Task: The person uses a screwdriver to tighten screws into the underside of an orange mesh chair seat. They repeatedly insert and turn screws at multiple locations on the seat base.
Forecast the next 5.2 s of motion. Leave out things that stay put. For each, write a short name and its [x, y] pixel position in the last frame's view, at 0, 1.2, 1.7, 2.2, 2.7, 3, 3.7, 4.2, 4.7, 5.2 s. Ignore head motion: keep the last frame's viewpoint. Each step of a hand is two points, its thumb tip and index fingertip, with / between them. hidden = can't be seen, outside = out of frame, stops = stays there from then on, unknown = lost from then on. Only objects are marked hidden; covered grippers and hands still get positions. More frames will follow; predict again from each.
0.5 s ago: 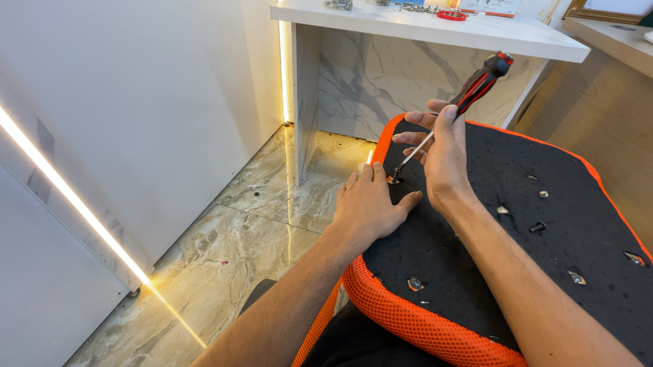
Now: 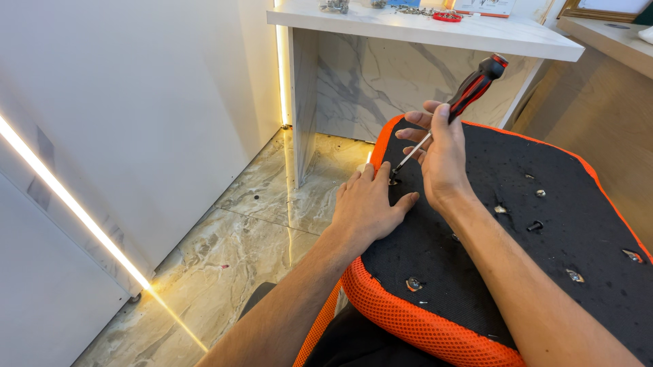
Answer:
red and black screwdriver: [453, 110] [417, 102] [424, 101] [429, 103] [452, 108] [446, 109] [441, 106] [453, 109] [438, 103] [438, 104]
left hand: [415, 199]/[383, 167] [399, 187]/[398, 163] [401, 186]/[390, 164] [406, 188]/[391, 169] [406, 188]/[389, 170] [406, 189]/[391, 172] [404, 188]/[397, 164] stops
right hand: [446, 108]/[426, 108] [421, 104]/[406, 101] [444, 74]/[419, 81] [449, 85]/[424, 87] [438, 89]/[433, 92] [483, 86]/[443, 74] [454, 84]/[439, 85] [437, 96]/[436, 94] [436, 93]/[426, 94] [431, 95]/[424, 98]

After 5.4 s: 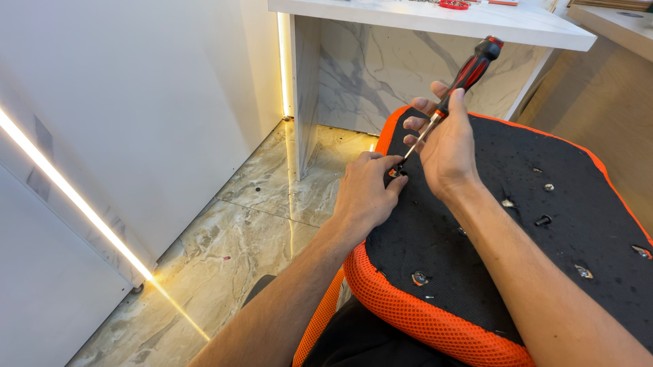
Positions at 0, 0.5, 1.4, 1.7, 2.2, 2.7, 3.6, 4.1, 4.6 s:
red and black screwdriver: [451, 98] [449, 96] [441, 95] [434, 90] [442, 95] [440, 94] [429, 94] [427, 93] [436, 93]
left hand: [406, 180]/[399, 158] [405, 181]/[399, 158] [404, 182]/[397, 160] [404, 181]/[397, 160] [406, 179]/[391, 158] [414, 186]/[396, 165] [414, 178]/[401, 163] [414, 169]/[410, 159] [416, 178]/[412, 164]
right hand: [464, 92]/[435, 88] [462, 87]/[430, 89] [445, 92]/[420, 88] [437, 90]/[422, 94] [445, 94]/[425, 95] [438, 90]/[429, 89] [436, 89]/[423, 81] [435, 85]/[421, 82] [446, 80]/[430, 81]

